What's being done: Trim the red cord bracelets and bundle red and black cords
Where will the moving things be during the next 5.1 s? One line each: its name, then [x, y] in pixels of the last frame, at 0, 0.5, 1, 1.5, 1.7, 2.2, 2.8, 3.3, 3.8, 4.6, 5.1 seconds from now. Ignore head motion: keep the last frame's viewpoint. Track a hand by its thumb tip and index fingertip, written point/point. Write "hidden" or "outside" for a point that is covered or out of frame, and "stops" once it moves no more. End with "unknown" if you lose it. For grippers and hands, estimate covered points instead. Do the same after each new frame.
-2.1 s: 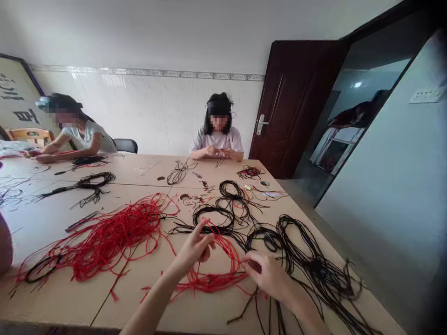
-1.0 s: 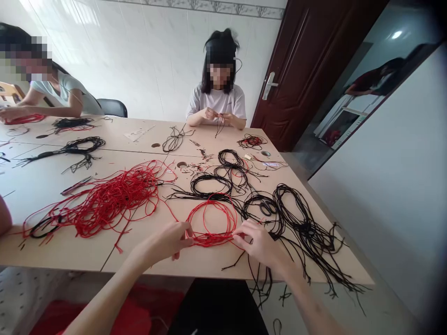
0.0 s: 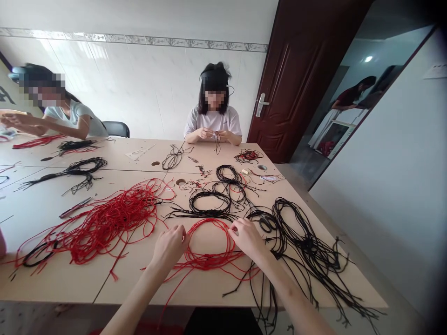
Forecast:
coiled bundle of red cord bracelets: [209, 248] [209, 251] [210, 250] [208, 250] [210, 250] [209, 251] [205, 232] [210, 228] stops
left hand: [188, 234]/[183, 236] [210, 220]/[206, 217] [205, 222]/[210, 224] [204, 222]/[208, 225] [204, 221]/[208, 222] [205, 221]/[210, 221] [203, 222]/[209, 224] [203, 222]/[210, 224] [201, 222]/[210, 224] [202, 221]/[208, 225] [202, 215]/[204, 221]
right hand: [231, 228]/[232, 232] [216, 222]/[214, 223] [215, 222]/[213, 224] [216, 222]/[211, 222] [217, 223]/[210, 223] [216, 223]/[210, 221] [216, 223]/[209, 221] [218, 225]/[209, 223] [218, 225]/[209, 224] [216, 224]/[209, 220] [249, 116]/[221, 104]

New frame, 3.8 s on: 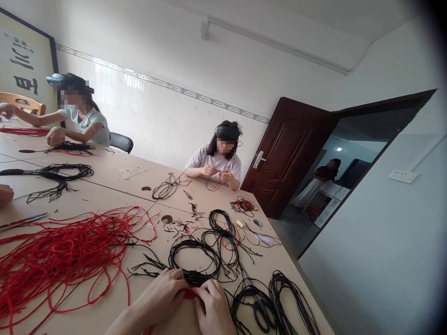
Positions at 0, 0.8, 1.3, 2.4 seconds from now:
left hand: [181, 290]/[192, 295] [183, 288]/[189, 296] [186, 278]/[186, 288] [186, 282]/[185, 297]
right hand: [201, 300]/[190, 294] [200, 298]/[191, 287] [269, 176]/[243, 157] [229, 273]/[233, 293]

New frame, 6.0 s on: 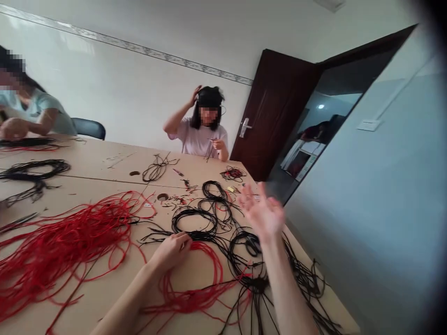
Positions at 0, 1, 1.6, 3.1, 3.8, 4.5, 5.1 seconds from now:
coiled bundle of red cord bracelets: [193, 281] [194, 281] [194, 269] [198, 259] [197, 257] stops

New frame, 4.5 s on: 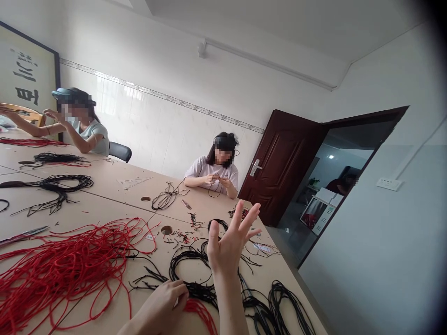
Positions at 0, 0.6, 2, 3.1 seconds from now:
right hand: [213, 219]/[241, 199] [211, 221]/[242, 200] [217, 231]/[246, 210] [262, 249]/[255, 208]

